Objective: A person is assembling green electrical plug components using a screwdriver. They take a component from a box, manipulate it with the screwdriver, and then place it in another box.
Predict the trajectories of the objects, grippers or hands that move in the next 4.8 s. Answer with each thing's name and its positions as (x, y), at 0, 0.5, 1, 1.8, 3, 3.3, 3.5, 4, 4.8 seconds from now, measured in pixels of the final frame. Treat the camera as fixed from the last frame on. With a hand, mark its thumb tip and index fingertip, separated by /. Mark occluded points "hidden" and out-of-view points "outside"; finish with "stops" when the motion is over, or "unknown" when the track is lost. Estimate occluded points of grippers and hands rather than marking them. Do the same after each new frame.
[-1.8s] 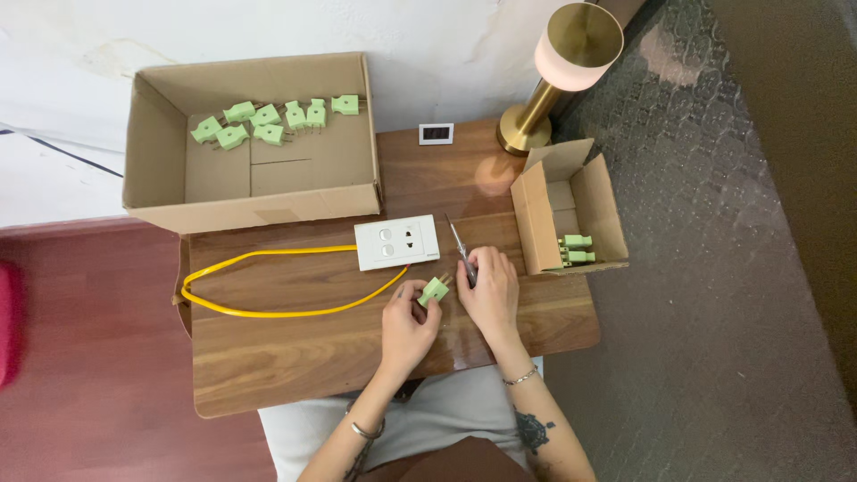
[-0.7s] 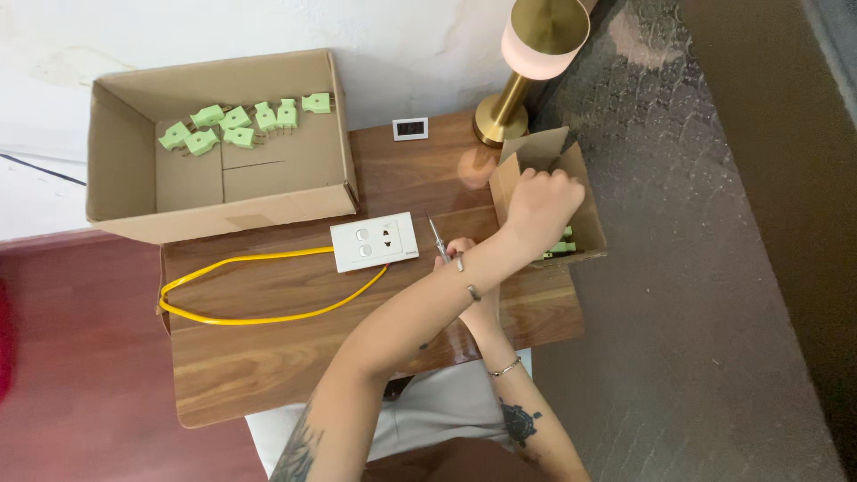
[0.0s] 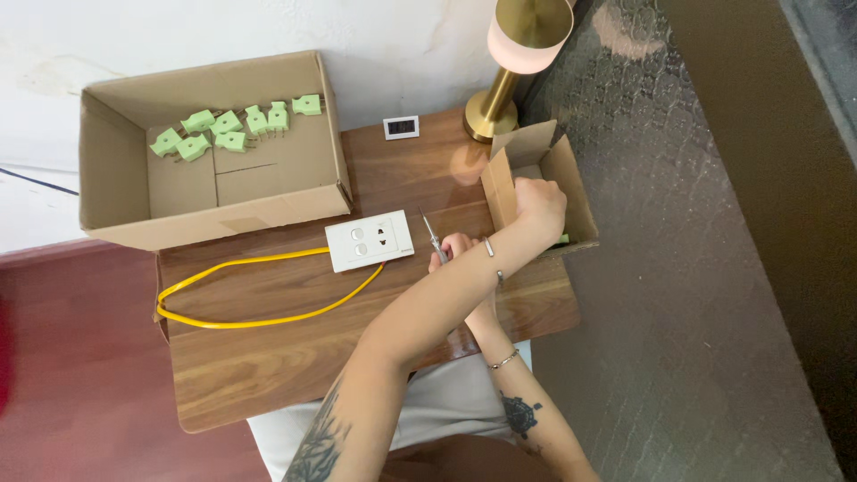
green electrical plug body: (230, 141) (230, 141) (235, 144) (240, 149) (404, 291) stops
left hand: (546, 218)/(544, 212) (555, 201)/(560, 197) (274, 125)/(271, 133) (229, 153)/(227, 143) (408, 307)/(400, 286) (411, 303)/(404, 278) stops

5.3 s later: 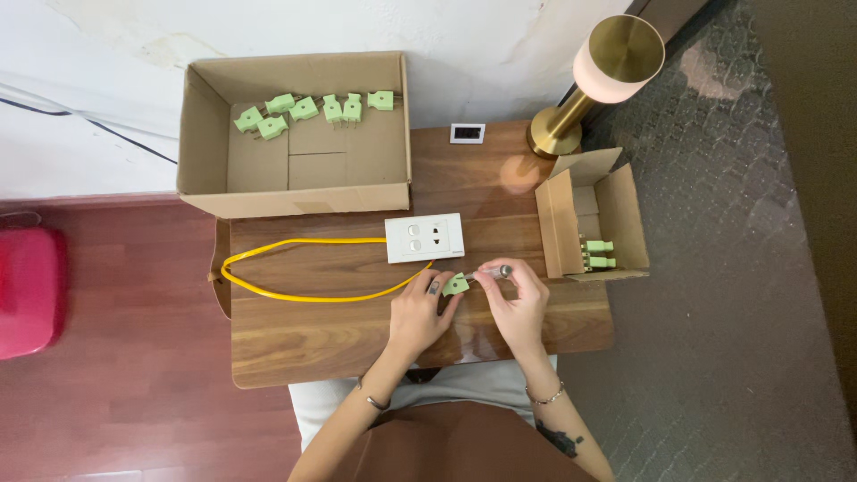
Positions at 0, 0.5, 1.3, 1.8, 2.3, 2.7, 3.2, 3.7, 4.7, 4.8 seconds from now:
clear-handled screwdriver: (491, 273) (482, 273) (471, 274) (465, 277) (464, 280) (463, 285) (475, 281) (467, 278) stops
right hand: (475, 272)/(484, 269) (465, 273)/(475, 268) (458, 277)/(465, 268) (453, 280)/(453, 273) (450, 281)/(452, 279) (456, 283)/(444, 283) (460, 286)/(473, 278) (455, 283)/(467, 282) (461, 277)/(471, 271) (460, 278)/(468, 271)

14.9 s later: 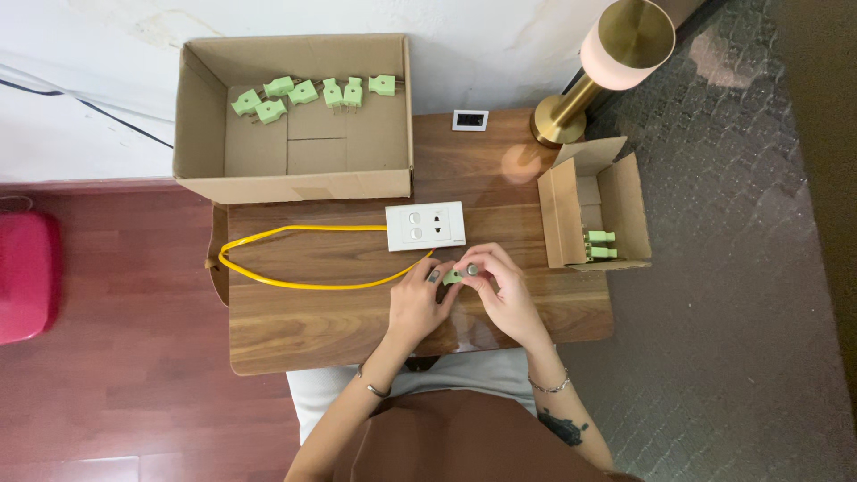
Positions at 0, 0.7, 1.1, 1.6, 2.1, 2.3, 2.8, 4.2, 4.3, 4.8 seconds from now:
right hand: (460, 273)/(458, 269) (458, 277)/(463, 267) (466, 273)/(459, 254) (463, 272)/(462, 265) (458, 278)/(463, 254) (460, 275)/(465, 265) (471, 271)/(461, 250) (456, 285)/(466, 275) (462, 279)/(467, 270) (481, 274)/(478, 265)

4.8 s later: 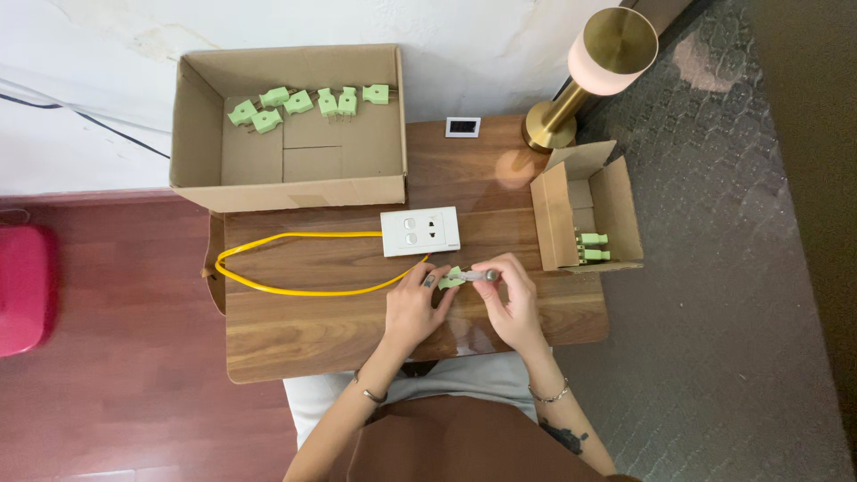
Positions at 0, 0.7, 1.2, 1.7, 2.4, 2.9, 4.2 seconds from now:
green plug cover: hidden hidden hidden hidden (450, 287) (450, 289) (463, 265)
clear-handled screwdriver: (477, 276) (502, 241) stops
left hand: (453, 290)/(448, 271) (454, 289)/(449, 270) (455, 290)/(449, 271) (449, 307)/(446, 286) stops
right hand: (475, 277)/(472, 268) (504, 265)/(512, 268) (474, 275)/(472, 267) (477, 273)/(472, 268) (457, 300)/(455, 279) (457, 302)/(455, 280) (473, 276)/(470, 262)

